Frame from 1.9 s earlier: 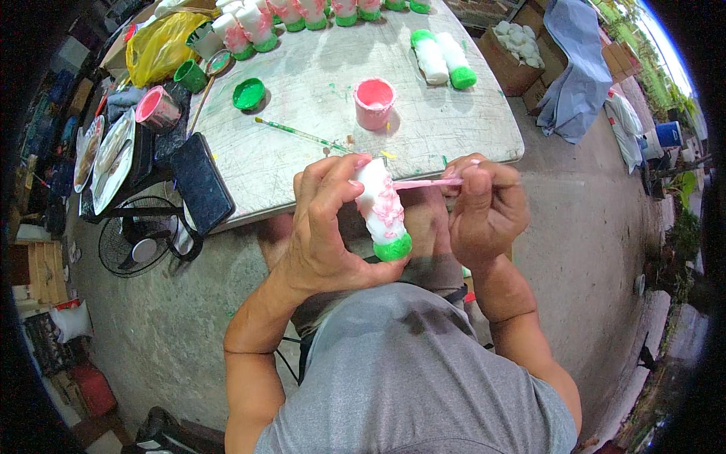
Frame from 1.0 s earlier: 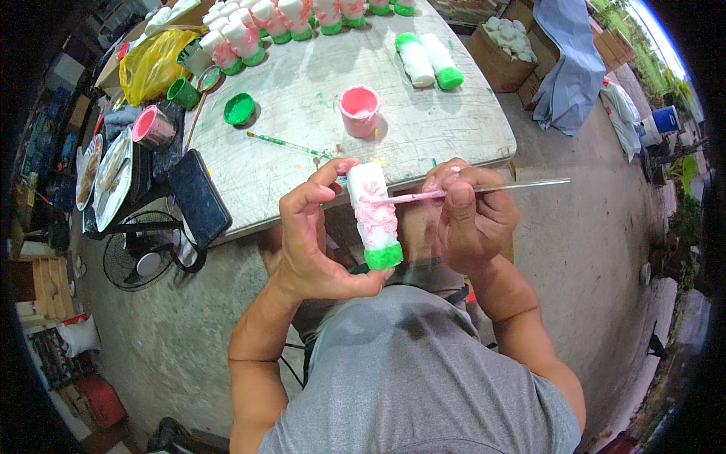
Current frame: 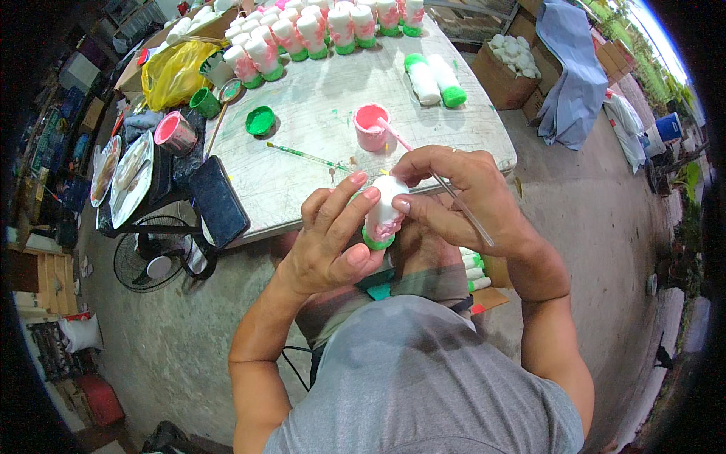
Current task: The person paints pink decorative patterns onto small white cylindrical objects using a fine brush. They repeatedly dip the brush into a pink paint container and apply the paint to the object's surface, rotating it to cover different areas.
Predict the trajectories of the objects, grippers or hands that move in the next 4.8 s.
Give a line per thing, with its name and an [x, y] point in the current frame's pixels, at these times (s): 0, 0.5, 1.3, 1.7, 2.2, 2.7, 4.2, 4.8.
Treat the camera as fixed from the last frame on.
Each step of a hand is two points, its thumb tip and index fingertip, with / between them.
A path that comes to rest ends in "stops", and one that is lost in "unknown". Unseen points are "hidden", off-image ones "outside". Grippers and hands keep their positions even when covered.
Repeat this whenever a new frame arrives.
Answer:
white candle with green base and pink flower: [383, 211] [387, 193] [358, 121] [393, 16] [394, 26] [392, 25] [386, 21] [386, 21]
white candle with green base: [422, 79] [422, 79] [422, 79] [422, 79] [422, 79] [422, 79] [401, 53] [338, 44]
pink-tipped paintbrush with clear handle: [437, 178] [441, 163] [397, 90] hidden hidden hidden [448, 27] [400, 22]
left hand: [381, 244]/[382, 230] [377, 236]/[353, 188] [324, 128]/[328, 114] [404, 382]/[404, 381] [331, 148]/[321, 134] [356, 85]/[342, 74] [372, 107]/[346, 23] [334, 60]/[345, 57]
right hand: [402, 209]/[405, 173] [404, 208]/[406, 155] [363, 139]/[353, 78] [395, 4]/outside [389, 13]/outside [389, 14]/[404, 1] [415, 97]/[416, 16] [357, 97]/[368, 18]

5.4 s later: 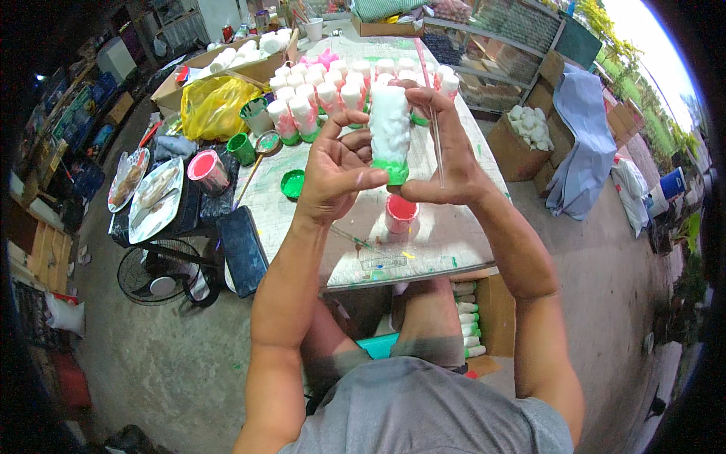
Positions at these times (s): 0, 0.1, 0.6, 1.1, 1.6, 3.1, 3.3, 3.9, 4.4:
white candle with green base: [390, 134] [384, 124] [391, 144] [345, 129] [367, 131] [409, 192] [391, 272] [394, 280] [391, 273]
pink-tipped paintbrush with clear handle: [433, 111] [427, 96] [426, 134] [485, 169] [439, 172] [506, 203] [492, 265] [470, 270] [468, 259]
left hand: [384, 172]/[368, 116] [390, 167]/[362, 103] [398, 212]/[368, 97] [347, 154]/[337, 96] [369, 156]/[338, 93] [409, 241]/[379, 133] [399, 312]/[356, 226] [402, 321]/[363, 245] [399, 313]/[360, 236]
right hand: [394, 181]/[408, 94] [392, 172]/[404, 86] [397, 202]/[399, 95] [461, 166]/[452, 160] [417, 190]/[423, 179] [525, 200]/[508, 203] [510, 262]/[498, 256] [475, 267]/[476, 262] [463, 249]/[470, 249]

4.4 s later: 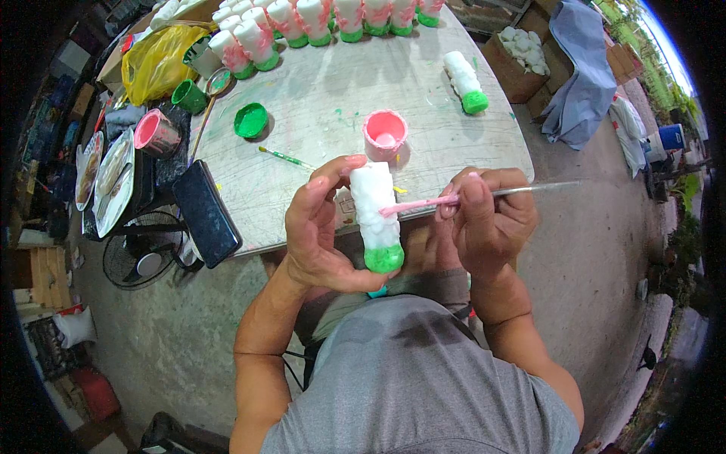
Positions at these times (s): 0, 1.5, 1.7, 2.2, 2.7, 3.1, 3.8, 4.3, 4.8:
pink-tipped paintbrush with clear handle: [476, 195] [486, 191] [483, 206] [481, 198] [481, 203] [479, 209] [474, 262] [471, 266] [484, 263]
left hand: [391, 264]/[326, 177] [388, 257]/[336, 170] [389, 253]/[336, 166] [391, 256]/[331, 164] [390, 259]/[327, 167] [396, 257]/[339, 181] [393, 242]/[343, 185] [396, 242]/[341, 180] [400, 244]/[346, 177]
right hand: [469, 183]/[478, 183] [468, 178]/[482, 182] [468, 190]/[480, 193] [469, 181]/[474, 189] [468, 183]/[476, 192] [459, 197]/[472, 197] [436, 259]/[461, 250] [438, 262]/[461, 251] [447, 259]/[473, 249]

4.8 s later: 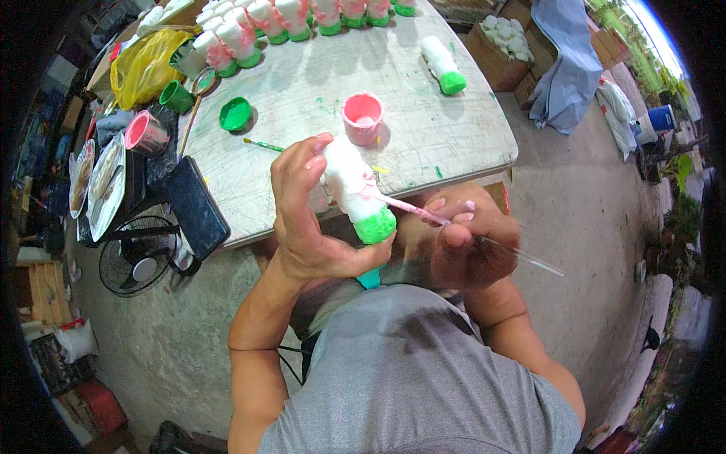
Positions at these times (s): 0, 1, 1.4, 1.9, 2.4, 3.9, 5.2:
white candle with green base: [358, 191] [363, 190] [365, 191] [366, 195] [370, 201] [383, 206] [372, 205]
pink-tipped paintbrush with clear handle: [467, 232] [468, 185] [462, 175] [467, 203] [477, 181] [488, 162] [458, 270]
left hand: [385, 222]/[323, 152] [383, 219]/[334, 156] [384, 221]/[334, 156] [387, 233]/[329, 156] [388, 244]/[337, 168] [391, 247]/[359, 179] [398, 232]/[350, 190]
right hand: [429, 230]/[455, 218] [442, 174]/[457, 171] [447, 162]/[455, 163] [432, 207]/[454, 189] [448, 183]/[459, 170] [470, 151]/[475, 155] [407, 255]/[447, 253]

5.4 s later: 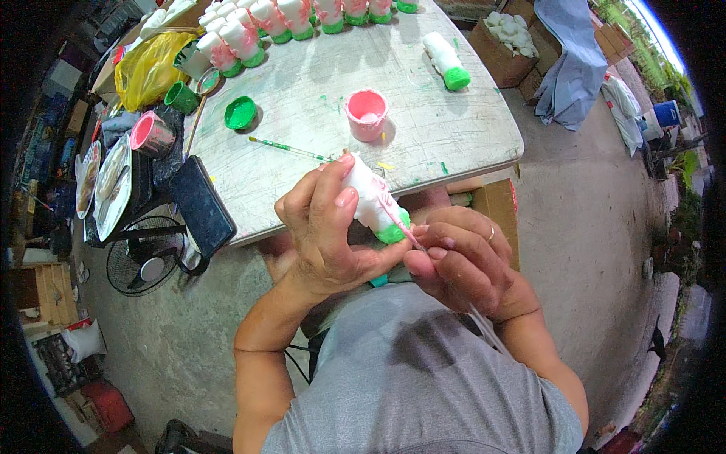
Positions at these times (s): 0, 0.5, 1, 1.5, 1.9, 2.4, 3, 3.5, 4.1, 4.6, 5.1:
pink-tipped paintbrush with clear handle: [445, 276] [475, 184] [482, 195] [463, 245] [469, 183] [463, 170] [471, 191] [470, 187] [475, 179] [477, 184] [476, 201]
left hand: [401, 229]/[356, 188] [398, 223]/[352, 174] [396, 218]/[354, 168] [396, 210]/[361, 166] [397, 214]/[334, 143] [404, 220]/[328, 145] [402, 222]/[329, 144] [402, 223]/[330, 142] [401, 221]/[331, 143] [403, 223]/[335, 146] [399, 221]/[337, 147]
right hand: [403, 257]/[432, 253] [452, 171]/[466, 172] [435, 179]/[460, 179] [413, 215]/[436, 214] [467, 165]/[479, 176] [443, 150]/[455, 164] [441, 170]/[456, 175] [443, 169]/[459, 173] [451, 162]/[467, 168] [454, 166]/[468, 174] [441, 181]/[461, 187]

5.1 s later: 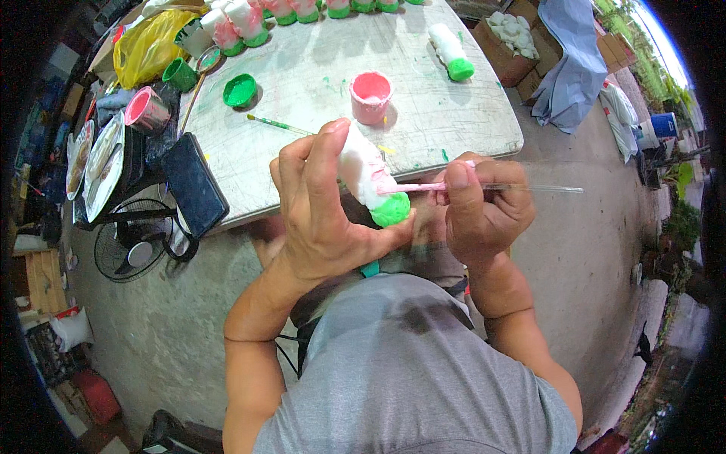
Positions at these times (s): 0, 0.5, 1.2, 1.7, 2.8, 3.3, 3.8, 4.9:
white candle with green base: [372, 177] [372, 177] [373, 174] [376, 180] [381, 184] [379, 199] [386, 206] [390, 208]
pink-tipped paintbrush with clear handle: [480, 186] [483, 198] [491, 190] [483, 156] [485, 170] [493, 165] [485, 161] [441, 159]
left hand: [399, 205]/[344, 121] [392, 206]/[346, 117] [394, 209]/[342, 111] [405, 220]/[344, 119] [403, 222]/[350, 124] [392, 256]/[313, 160] [396, 271]/[312, 163] [391, 278]/[314, 136]
right hand: [446, 164]/[465, 171] [440, 181]/[461, 181] [458, 168]/[475, 173] [459, 137]/[470, 144] [455, 147]/[475, 156] [493, 143]/[498, 151] [480, 138]/[485, 150] [411, 281]/[426, 136]

